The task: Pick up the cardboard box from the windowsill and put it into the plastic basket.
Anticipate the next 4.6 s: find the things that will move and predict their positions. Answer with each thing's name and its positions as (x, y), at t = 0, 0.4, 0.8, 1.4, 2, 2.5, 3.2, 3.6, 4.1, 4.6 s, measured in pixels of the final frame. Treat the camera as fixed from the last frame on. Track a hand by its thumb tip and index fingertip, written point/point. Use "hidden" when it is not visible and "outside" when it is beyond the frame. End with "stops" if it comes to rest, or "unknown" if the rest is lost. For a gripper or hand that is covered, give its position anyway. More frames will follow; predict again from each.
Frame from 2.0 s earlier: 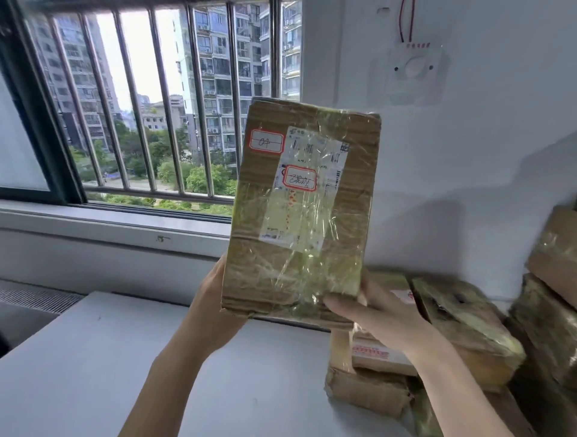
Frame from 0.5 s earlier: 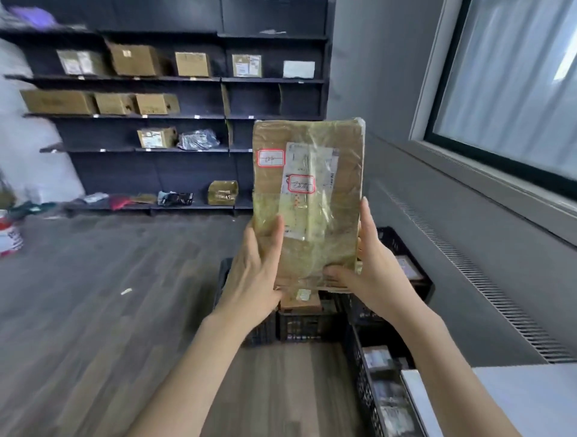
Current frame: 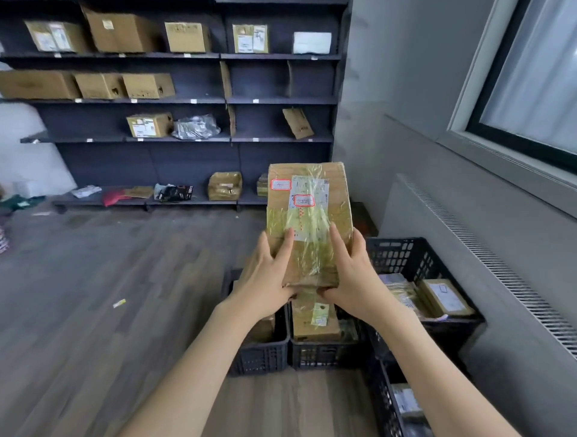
taped cardboard box with two red-bordered stickers: (308, 223) (281, 177) (309, 177) (340, 167) (326, 184) (316, 242) (311, 264) stops
left hand: (301, 284)/(289, 221) (282, 235)/(287, 195) (296, 237)/(308, 208) (307, 216)/(328, 202) (310, 229)/(316, 210) (302, 279)/(309, 261) (308, 297)/(305, 282) (308, 293)/(307, 285) stops
right hand: (318, 289)/(335, 218) (297, 243)/(314, 200) (332, 227)/(352, 206) (360, 223)/(345, 203) (334, 242)/(335, 217) (326, 285)/(325, 261) (313, 295)/(318, 279) (320, 289)/(321, 284) stops

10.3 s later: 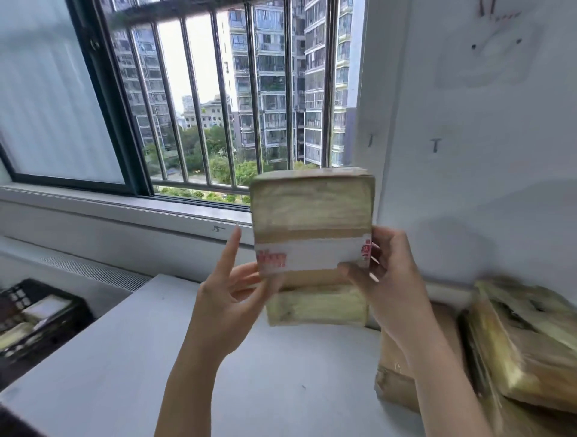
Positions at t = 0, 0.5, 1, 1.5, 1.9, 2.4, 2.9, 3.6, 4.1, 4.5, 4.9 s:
small yellow-taped box with white band: (314, 245) (295, 229) (328, 229) (335, 208) (340, 220) (332, 275) (293, 243) (318, 236) (313, 245) (302, 211) (200, 236)
left hand: (281, 274)/(238, 220) (237, 237)/(259, 239) (290, 286)/(288, 238) (288, 279)/(277, 248) (286, 288)/(295, 258) (270, 307)/(234, 214) (265, 284)/(226, 231) (249, 288)/(223, 218) (278, 307)/(264, 240) (274, 285)/(248, 223) (165, 332)/(131, 261)
right hand: (338, 267)/(359, 237) (314, 284)/(343, 240) (339, 285)/(368, 249) (351, 285)/(377, 258) (343, 284)/(374, 232) (384, 318)/(368, 258) (369, 278)/(377, 213) (370, 237)/(375, 217) (348, 203)/(373, 163) (293, 311)/(315, 213) (196, 333)/(217, 220)

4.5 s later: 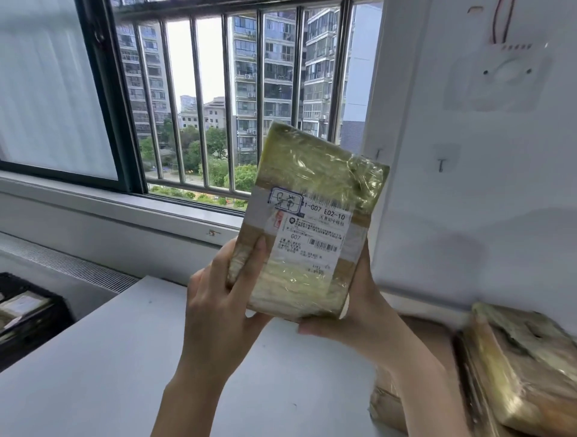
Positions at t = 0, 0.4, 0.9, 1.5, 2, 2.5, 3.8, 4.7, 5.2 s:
small yellow-taped box with white band: (308, 223) (193, 242) outside outside outside outside outside outside outside
left hand: (280, 300)/(259, 234) (159, 345)/(130, 267) outside unknown
right hand: (300, 330)/(329, 227) (194, 349)/(227, 229) outside outside outside outside outside outside outside

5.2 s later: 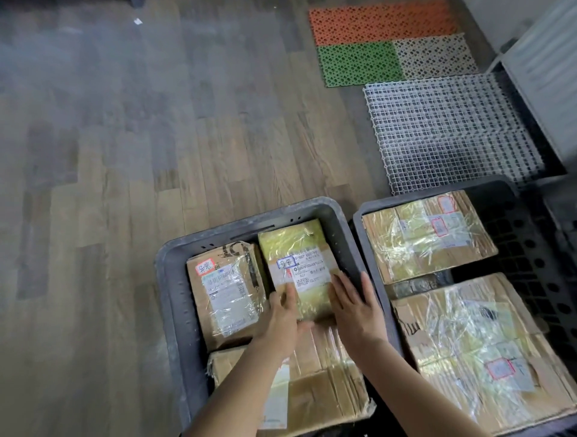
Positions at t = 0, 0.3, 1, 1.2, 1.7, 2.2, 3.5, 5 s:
left hand: (312, 316)/(292, 276) (312, 312)/(289, 277) (303, 358)/(289, 298) (304, 357)/(294, 304) (269, 363)/(262, 291) unknown
right hand: (330, 311)/(327, 274) (324, 306)/(327, 269) (298, 333)/(314, 295) (306, 347)/(315, 296) (337, 386)/(342, 298) unknown

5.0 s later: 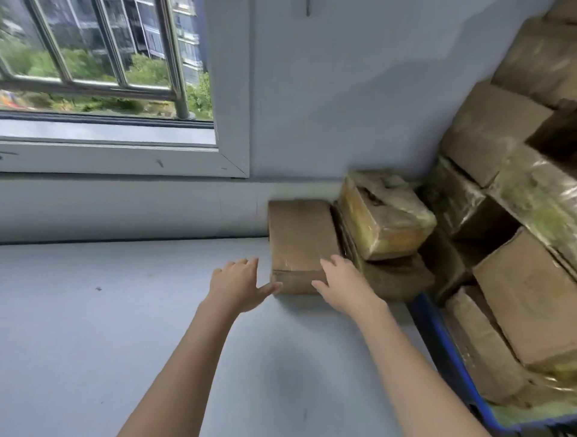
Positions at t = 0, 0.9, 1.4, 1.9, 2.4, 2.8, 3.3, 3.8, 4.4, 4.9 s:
plain brown cardboard box with white shipping label: (303, 245) (286, 230) (270, 169) (219, 171) (201, 169) (190, 126) (211, 181) (214, 174) (183, 103) (136, 8)
left hand: (280, 281)/(254, 269) (266, 265)/(263, 255) (181, 238)/(182, 200) outside/(105, 188) (124, 256)/(56, 157) (110, 236)/(54, 165) (105, 251)/(88, 173) (67, 194)/(72, 139) (107, 152)/outside (54, 151)/outside
right hand: (313, 277)/(323, 257) (309, 248)/(331, 219) (268, 229)/(283, 196) (243, 231)/(260, 198) (275, 207)/(274, 140) (260, 192)/(244, 132) (266, 214)/(326, 94) (266, 205)/(306, 183) (235, 200)/(276, 214) (199, 186)/(302, 69)

